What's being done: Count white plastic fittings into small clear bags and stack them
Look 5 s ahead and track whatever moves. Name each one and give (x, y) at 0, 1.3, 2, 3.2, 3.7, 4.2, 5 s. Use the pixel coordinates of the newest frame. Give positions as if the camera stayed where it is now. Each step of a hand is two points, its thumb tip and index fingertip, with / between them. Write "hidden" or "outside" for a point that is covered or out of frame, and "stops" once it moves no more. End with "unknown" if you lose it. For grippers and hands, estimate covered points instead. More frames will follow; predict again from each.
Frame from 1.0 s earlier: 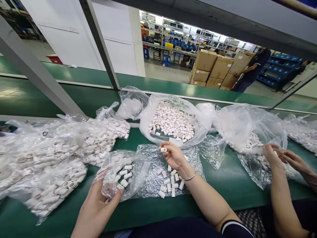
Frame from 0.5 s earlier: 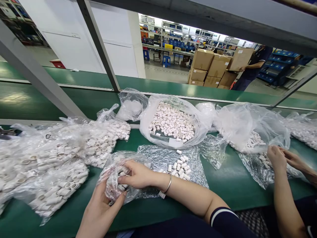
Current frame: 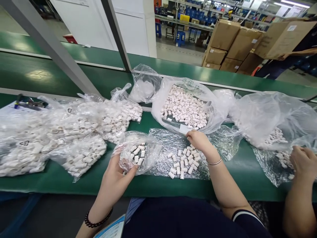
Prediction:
right hand: (188, 138)/(185, 138) (137, 157)/(133, 153) (178, 151)/(174, 153) (151, 153)/(151, 150) (197, 146)/(188, 147) (155, 158)/(147, 154) (189, 151)/(184, 149)

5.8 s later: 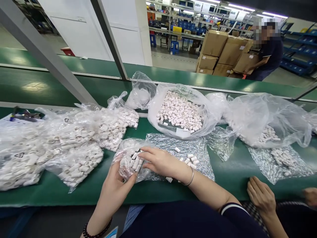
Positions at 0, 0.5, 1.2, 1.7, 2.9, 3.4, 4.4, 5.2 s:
right hand: (144, 163)/(140, 157) (177, 148)/(173, 151) (174, 156)/(172, 156) (144, 163)/(134, 160) (172, 156)/(164, 158) (179, 163)/(173, 169) (165, 169)/(161, 172) (171, 175)/(170, 176)

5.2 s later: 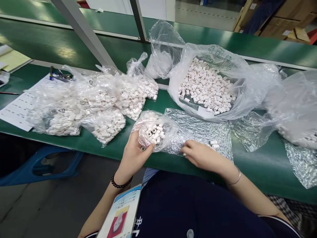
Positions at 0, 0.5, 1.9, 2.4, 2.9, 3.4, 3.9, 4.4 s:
right hand: (188, 153)/(186, 153) (202, 148)/(201, 149) (215, 145)/(208, 142) (212, 141)/(207, 140) (167, 135)/(157, 135) (214, 151)/(201, 149) (188, 140)/(180, 136) (205, 161)/(203, 152)

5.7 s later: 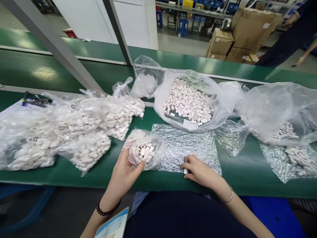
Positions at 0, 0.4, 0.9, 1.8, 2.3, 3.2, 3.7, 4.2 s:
small clear plastic bag: (144, 149) (142, 151) (140, 149) (142, 153) (161, 148) (184, 144) (182, 140) (176, 124)
white plastic fitting: (186, 171) (189, 158) hidden hidden hidden hidden hidden hidden
left hand: (144, 160)/(136, 142) (144, 160)/(136, 148) (136, 156)/(128, 142) (129, 150)/(129, 153) (141, 141)/(138, 146) (183, 136)/(182, 140) (172, 130)/(166, 127) (150, 111)/(149, 112)
right hand: (186, 177)/(183, 171) (189, 161)/(185, 160) (173, 155)/(168, 151) (154, 172)/(154, 169) (181, 154)/(182, 157) (177, 166)/(183, 156) (201, 144)/(197, 141) (213, 141)/(206, 136)

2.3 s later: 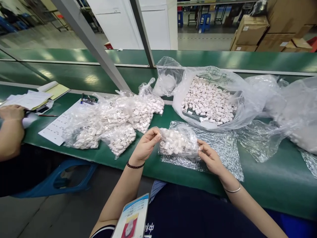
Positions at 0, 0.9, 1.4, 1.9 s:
small clear plastic bag: (178, 143) (201, 141) (199, 137) (194, 120)
left hand: (161, 134)/(158, 139) (201, 133)/(199, 137) (190, 126)/(184, 124) (170, 107)/(169, 108)
right hand: (197, 151)/(198, 155) (193, 162)/(199, 153) (220, 143)/(216, 140) (234, 142)/(226, 136)

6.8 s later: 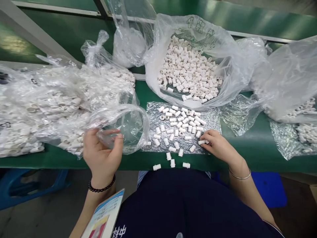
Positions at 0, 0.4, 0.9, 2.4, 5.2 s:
small clear plastic bag: (121, 128) (137, 129) (127, 128) (129, 131) hidden
white plastic fitting: (202, 142) (155, 149) hidden hidden hidden
left hand: (120, 135)/(103, 126) (135, 143)/(123, 124) (119, 146)/(108, 124) (111, 149)/(93, 129) unknown
right hand: (202, 143)/(200, 142) (159, 146)/(156, 146) (157, 136)/(148, 122) (178, 168)/(181, 166) (147, 155)/(126, 154)

